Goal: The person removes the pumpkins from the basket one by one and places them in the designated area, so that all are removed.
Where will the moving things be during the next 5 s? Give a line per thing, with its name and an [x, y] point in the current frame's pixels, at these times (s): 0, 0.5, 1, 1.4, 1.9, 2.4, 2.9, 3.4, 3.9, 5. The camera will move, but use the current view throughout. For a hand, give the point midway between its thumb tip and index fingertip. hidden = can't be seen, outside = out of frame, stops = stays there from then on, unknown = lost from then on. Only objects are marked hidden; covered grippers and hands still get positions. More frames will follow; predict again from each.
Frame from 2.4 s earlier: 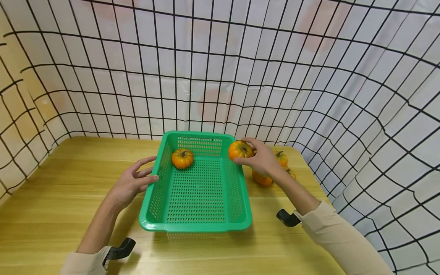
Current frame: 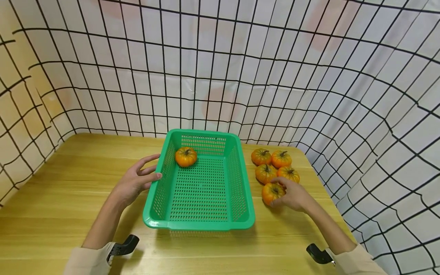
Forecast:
right hand: [273, 192] [274, 195] [274, 196] [275, 195] [275, 193] [273, 177] [264, 163] [249, 152] [230, 144] [197, 143]

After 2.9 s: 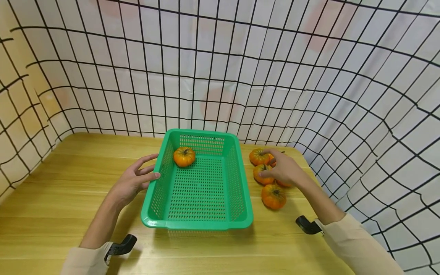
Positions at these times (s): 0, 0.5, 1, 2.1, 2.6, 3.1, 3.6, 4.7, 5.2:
right hand: [262, 162] [247, 152] [229, 144] [195, 142] [191, 145] [188, 147] [187, 148] [186, 151] [186, 152]

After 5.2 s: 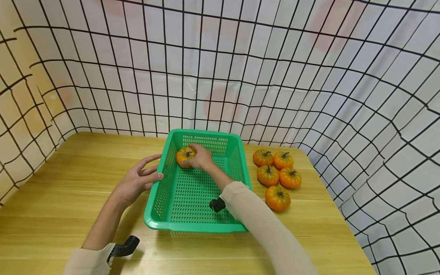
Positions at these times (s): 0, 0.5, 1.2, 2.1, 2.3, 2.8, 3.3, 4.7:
small orange pumpkin: [187, 157] [187, 157] [187, 157] [187, 154] [187, 153] [190, 151] [194, 146] [236, 151]
right hand: [189, 152] [188, 153] [188, 154] [189, 150] [189, 150] [192, 148] [196, 143] [236, 149]

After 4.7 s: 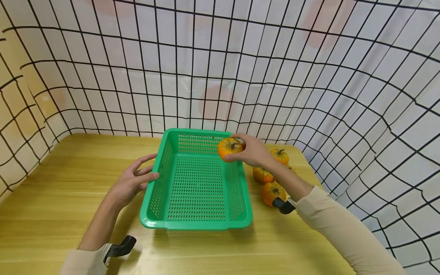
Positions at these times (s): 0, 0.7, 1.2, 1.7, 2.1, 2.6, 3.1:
small orange pumpkin: [230, 149] [253, 156] [269, 165] [288, 173] [297, 183] [298, 193] hidden
right hand: [231, 147] [254, 153] [269, 160] [287, 169] [298, 179] [299, 187] unknown

